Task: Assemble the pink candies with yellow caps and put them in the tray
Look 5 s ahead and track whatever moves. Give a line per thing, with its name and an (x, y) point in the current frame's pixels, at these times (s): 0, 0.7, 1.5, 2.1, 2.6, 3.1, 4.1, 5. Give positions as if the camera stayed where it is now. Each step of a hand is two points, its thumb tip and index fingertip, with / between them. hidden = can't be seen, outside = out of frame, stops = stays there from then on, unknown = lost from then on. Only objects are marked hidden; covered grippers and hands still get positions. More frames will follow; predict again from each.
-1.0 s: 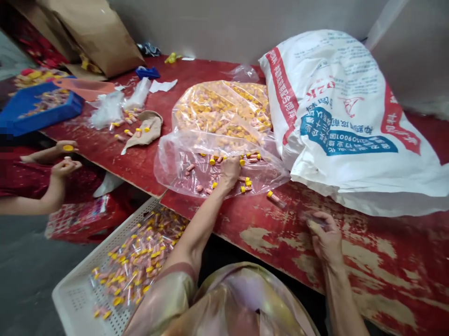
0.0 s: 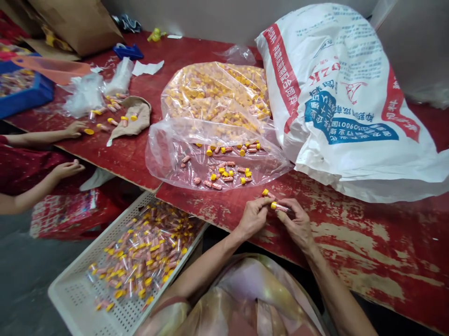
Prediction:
pink candy with yellow cap: (279, 207) (286, 207) (264, 231) (320, 188) stops
left hand: (269, 207)/(278, 203) (269, 198)/(268, 202) (274, 185)/(287, 194) (209, 150)/(209, 150) (207, 152)/(206, 149) (215, 162)/(217, 161) (277, 193)/(279, 197) (275, 198)/(279, 195)
right hand: (278, 211)/(278, 203) (294, 210)/(290, 204) (277, 226)/(274, 218) (345, 187)/(341, 182) (357, 159)/(357, 160) unknown

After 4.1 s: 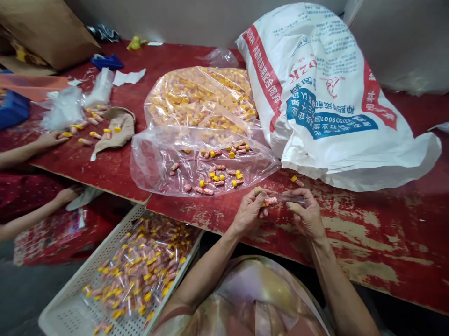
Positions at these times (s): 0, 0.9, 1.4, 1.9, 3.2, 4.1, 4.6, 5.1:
pink candy with yellow cap: (271, 201) (270, 202) (271, 208) (259, 221) (292, 175) stops
left hand: (266, 193)/(269, 196) (266, 198)/(269, 194) (260, 204)/(267, 191) (251, 186)/(273, 194) (204, 175)/(212, 169) (211, 160)/(210, 161) (219, 160)/(217, 161) (233, 181)/(230, 174)
right hand: (288, 203)/(295, 194) (273, 209)/(274, 200) (271, 216)/(270, 205) (259, 228)/(254, 219) (306, 187)/(305, 179) unknown

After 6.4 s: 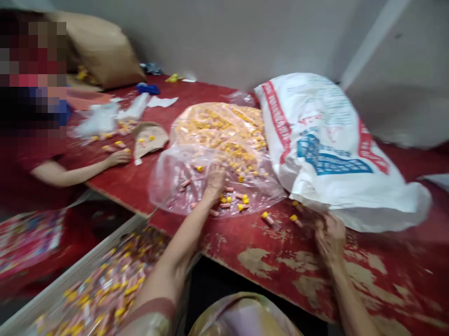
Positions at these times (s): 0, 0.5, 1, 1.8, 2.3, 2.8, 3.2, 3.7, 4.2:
pink candy with yellow cap: hidden (219, 180) (268, 211) (287, 241) (294, 220) stops
pink candy with yellow cap: hidden hidden hidden hidden hidden (220, 190) (271, 222) (289, 239) (287, 244)
left hand: (223, 174)/(227, 172) (223, 180)/(220, 178) (263, 213)/(256, 207) (286, 240)/(292, 240) (216, 169)/(215, 169) (225, 192)/(223, 186) (270, 226)/(265, 220) (285, 241)/(284, 236) (281, 239)/(291, 243)

